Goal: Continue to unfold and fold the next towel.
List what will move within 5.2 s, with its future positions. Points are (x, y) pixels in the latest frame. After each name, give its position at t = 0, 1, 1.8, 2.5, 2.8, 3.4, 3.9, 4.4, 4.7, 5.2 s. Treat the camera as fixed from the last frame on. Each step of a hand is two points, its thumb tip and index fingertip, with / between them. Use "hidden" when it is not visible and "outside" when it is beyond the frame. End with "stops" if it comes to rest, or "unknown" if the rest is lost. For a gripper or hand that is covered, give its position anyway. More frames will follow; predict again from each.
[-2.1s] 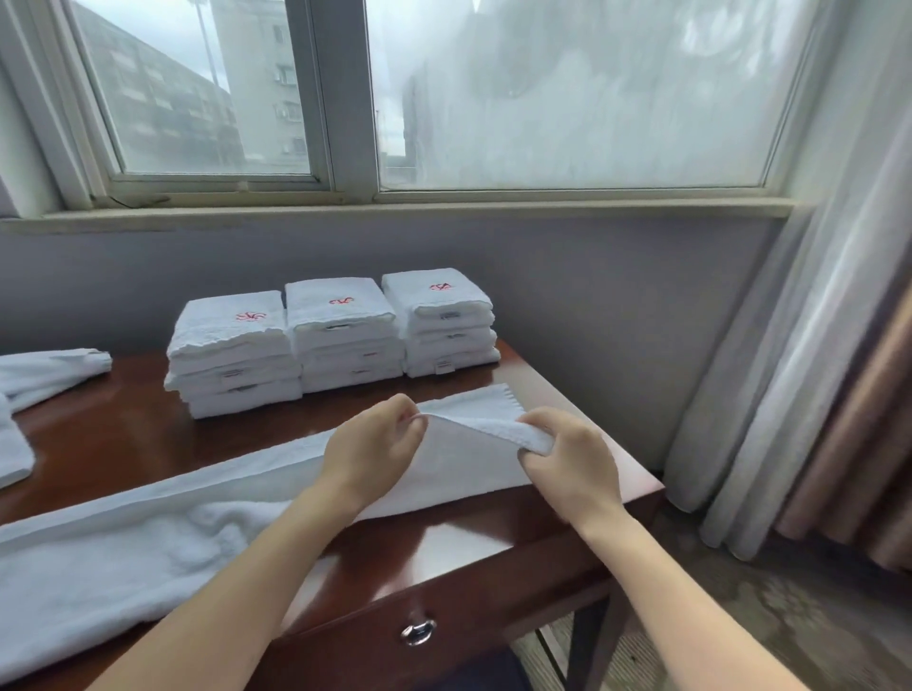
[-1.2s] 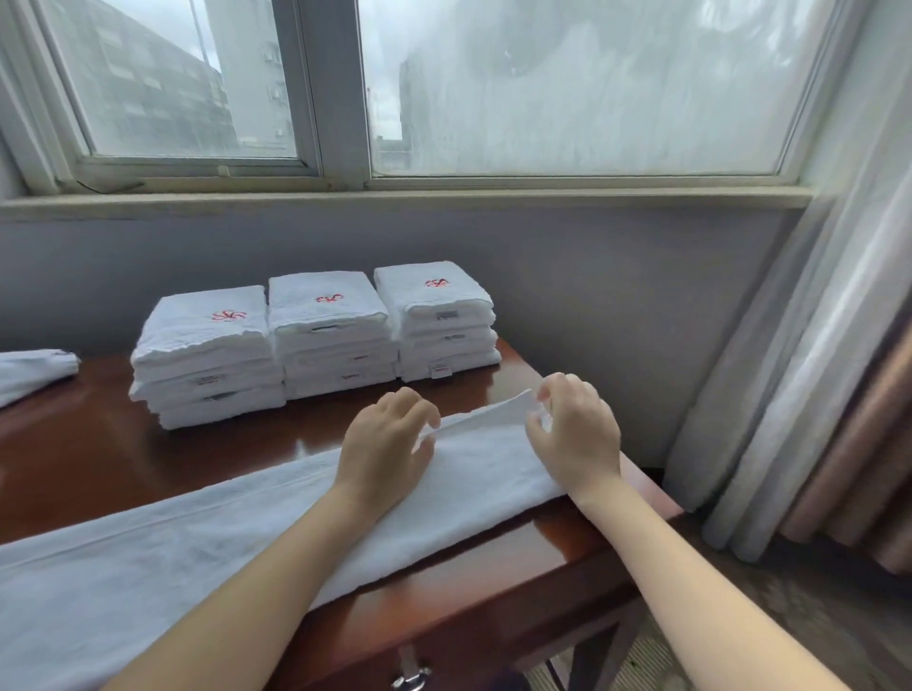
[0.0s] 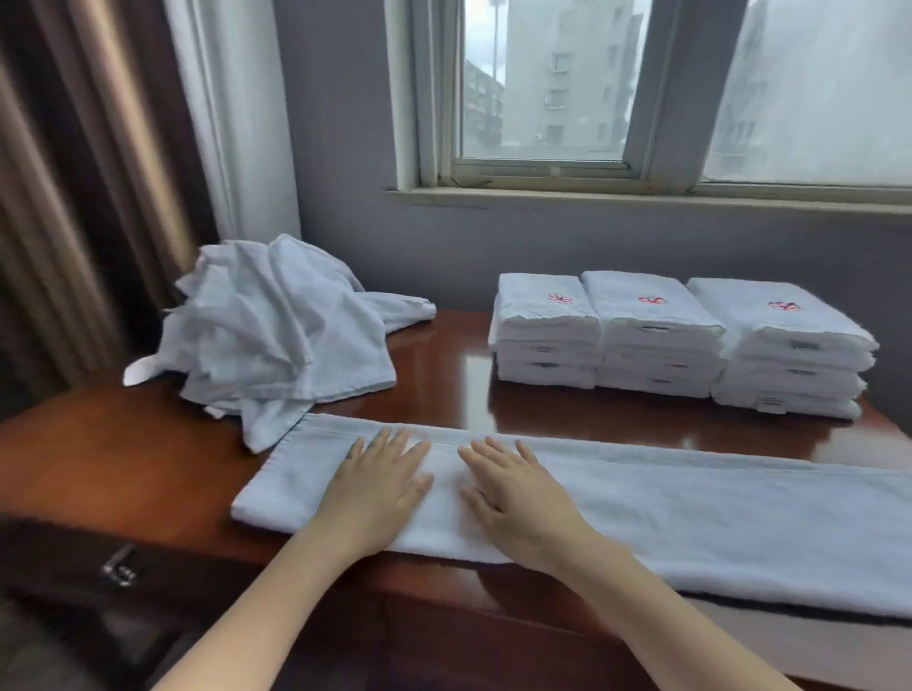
white towel with red flower logo: (606, 506) (544, 489) (667, 508) (696, 516) (589, 491) (589, 491) (589, 491) (593, 490) (602, 491) (475, 482)
left hand: (426, 468)/(426, 430) (303, 456)/(278, 456) (501, 348)/(505, 331) (623, 494)/(592, 436) (603, 505)/(562, 431) (540, 481)/(515, 429) (738, 502)/(731, 460) (740, 500)/(740, 461) (706, 368)/(740, 366) (429, 329)/(472, 333)
right hand: (463, 478)/(458, 436) (375, 470)/(374, 442) (520, 404)/(494, 386) (659, 458)/(664, 401) (610, 480)/(609, 439) (551, 459)/(547, 438) (777, 479)/(773, 449) (789, 483)/(790, 423) (714, 400)/(734, 333) (454, 362)/(493, 305)

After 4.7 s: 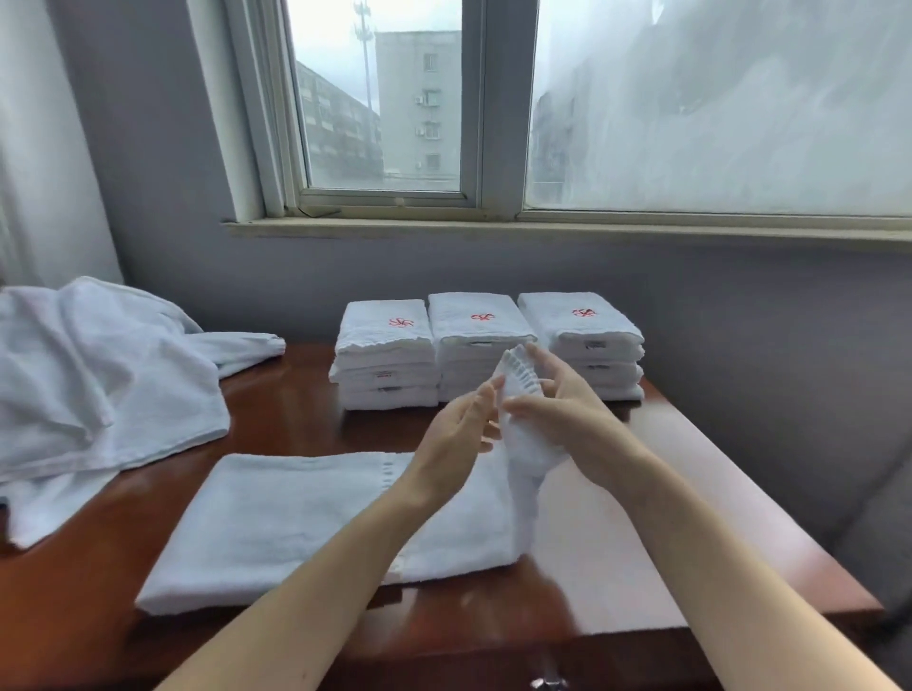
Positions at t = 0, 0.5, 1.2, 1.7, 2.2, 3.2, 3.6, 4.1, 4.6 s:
white towel with red flower logo: (385, 513) (278, 528) (289, 520) (306, 524) (306, 524) (366, 522) (377, 535) (376, 547) (373, 448)
left hand: (489, 379)/(519, 373) (211, 374)/(272, 372) (213, 480)/(212, 451) (267, 476)/(283, 439) (268, 576)/(263, 469) (324, 523)/(316, 466) (296, 559)/(333, 486) (290, 581)/(320, 497) (268, 499)/(310, 386)
right hand: (505, 405)/(522, 343) (254, 404)/(305, 340) (293, 461)/(296, 435) (274, 521)/(305, 464) (290, 549)/(314, 461) (445, 486)/(431, 462) (436, 531)/(433, 464) (440, 569)/(425, 482) (450, 497)/(429, 388)

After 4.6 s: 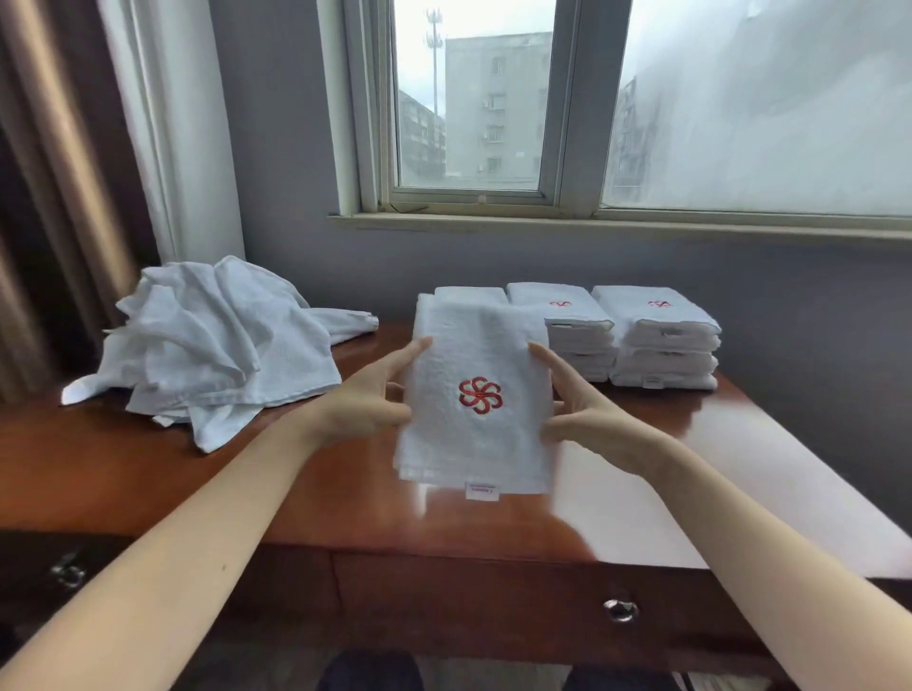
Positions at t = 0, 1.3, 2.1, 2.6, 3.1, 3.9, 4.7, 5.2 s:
white towel with red flower logo: (477, 396) (466, 293) stops
white towel with blue mark: hidden hidden hidden hidden (196, 328) (185, 310) (372, 404) (474, 435)
left hand: (406, 419)/(434, 339) (434, 302)/(432, 275) (471, 305)/(443, 289) (350, 352)/(347, 324) (196, 389)/(196, 355) (194, 312)/(200, 286) (506, 400)/(493, 414) (603, 428)/(604, 435)
right hand: (544, 439)/(528, 350) (511, 301)/(502, 292) (496, 300)/(501, 319) (392, 338)/(377, 310) (242, 379)/(229, 348) (242, 304)/(246, 320) (572, 387)/(584, 393) (687, 395)/(662, 394)

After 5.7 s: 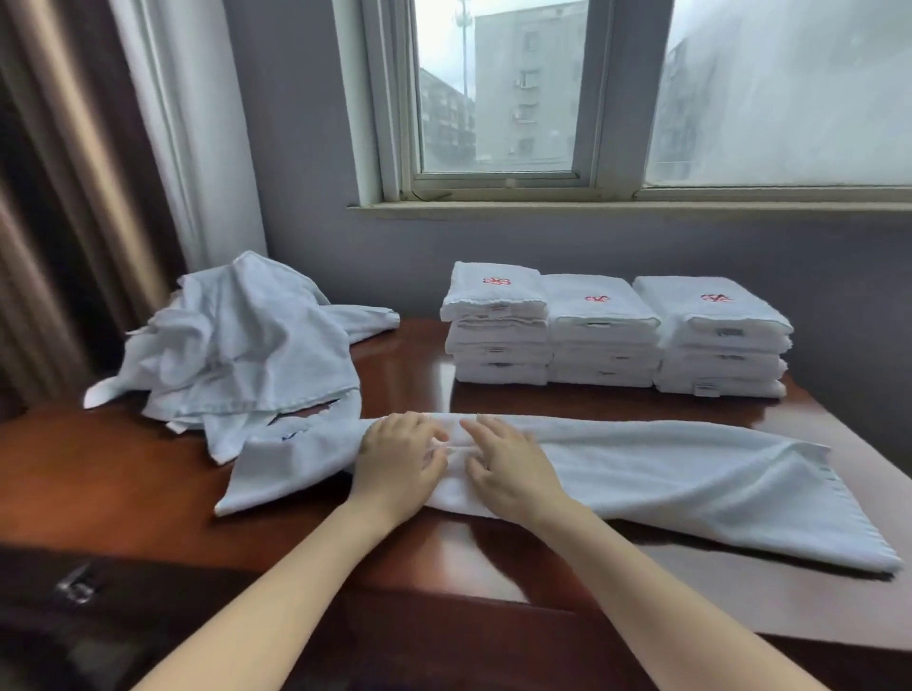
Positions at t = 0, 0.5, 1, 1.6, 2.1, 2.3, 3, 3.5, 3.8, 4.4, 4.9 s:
white towel with blue mark: (549, 467) (571, 474) (589, 479) (527, 471) (510, 460) (510, 460) (527, 465) (504, 442) (504, 442) (514, 494) (526, 510)
left hand: (441, 448)/(443, 439) (485, 480)/(490, 446) (352, 494)/(348, 474) (323, 396)/(318, 387) (499, 438)/(500, 426) (562, 450)/(552, 431) (620, 529)/(596, 485) (525, 424)/(539, 413) (548, 435)/(543, 427) (561, 494)/(545, 517) (649, 498)/(665, 467)
right hand: (474, 453)/(463, 422) (529, 450)/(530, 453) (435, 469)/(437, 461) (432, 400)/(427, 383) (561, 425)/(547, 414) (633, 442)/(632, 432) (697, 487)/(676, 471) (658, 446)/(640, 424) (648, 440)/(636, 426) (679, 478)/(712, 522) (856, 541)/(887, 581)

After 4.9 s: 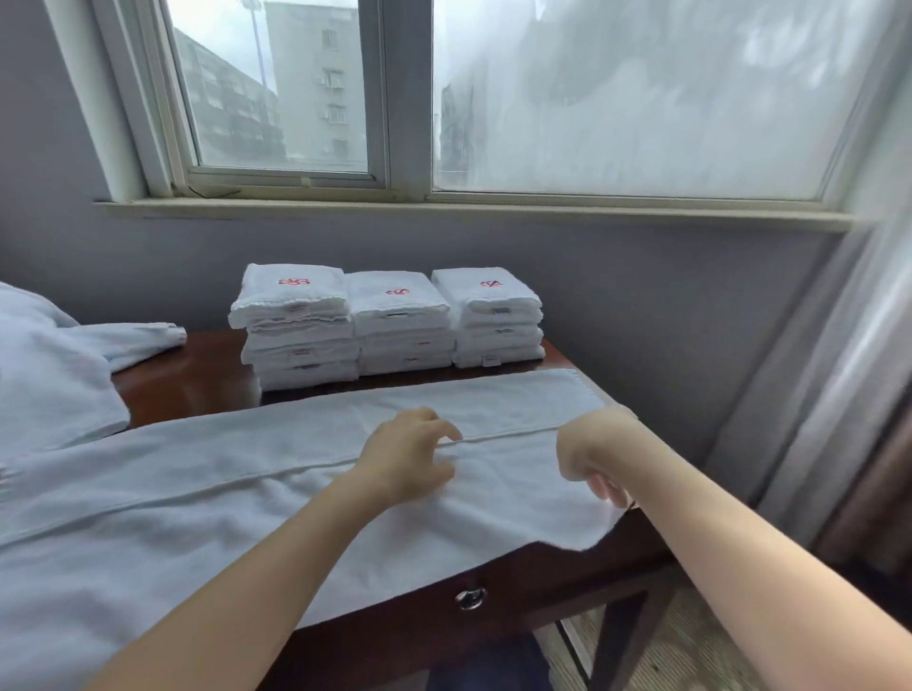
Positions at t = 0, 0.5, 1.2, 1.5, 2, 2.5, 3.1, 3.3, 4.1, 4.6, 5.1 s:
white towel with blue mark: (328, 499) (395, 478) (395, 478) (395, 478) (395, 478) (391, 489) (384, 427) (382, 423) (319, 467) stops
left hand: (450, 460)/(462, 430) (473, 443)/(478, 417) (505, 439)/(503, 409) (335, 456)/(333, 420) (147, 526)/(145, 478) (54, 665)/(57, 644) (94, 425)/(92, 437) (124, 422)/(128, 425) (83, 506)/(92, 466) (267, 466)/(284, 448) (437, 481)/(448, 461)
right hand: (582, 451)/(597, 472) (499, 438)/(500, 408) (553, 419)/(558, 393) (405, 445)/(400, 405) (216, 535)/(213, 489) (248, 613)/(224, 585) (288, 393)/(289, 400) (293, 393)/(296, 402) (185, 452)/(187, 458) (347, 468)/(334, 462) (474, 487)/(461, 462)

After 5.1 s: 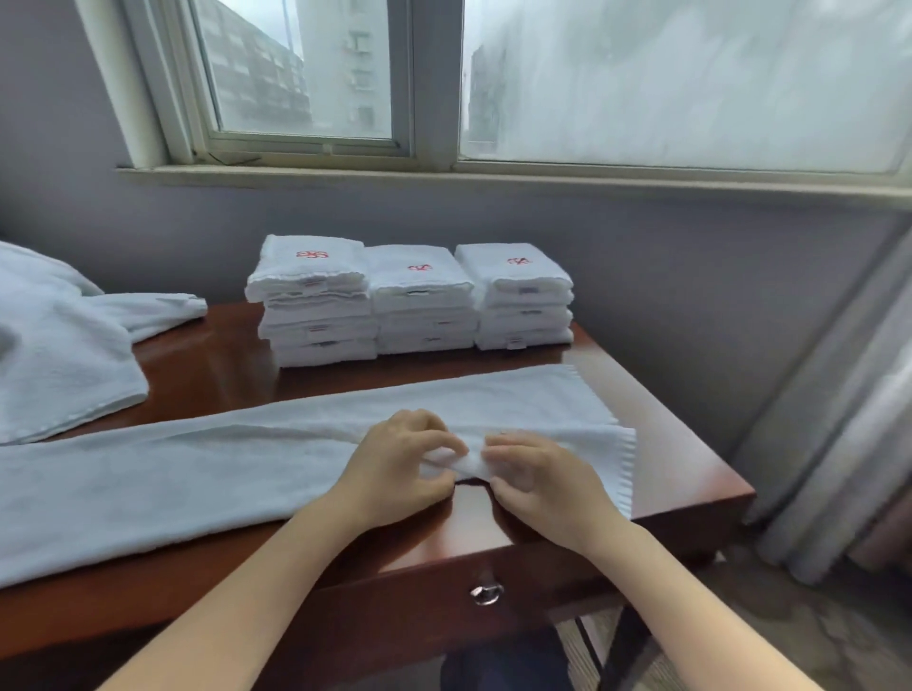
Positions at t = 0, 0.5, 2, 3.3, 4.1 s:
white towel with blue mark: (335, 456) (333, 449) (363, 443) (224, 470) (202, 477)
left hand: (453, 471)/(466, 451) (472, 438)/(463, 439) (508, 418)/(495, 375) (266, 356)/(330, 392) (338, 410)/(345, 378)
right hand: (493, 479)/(480, 452) (514, 473)/(491, 444) (536, 379)/(554, 364) (277, 411)/(312, 347) (350, 418)/(359, 388)

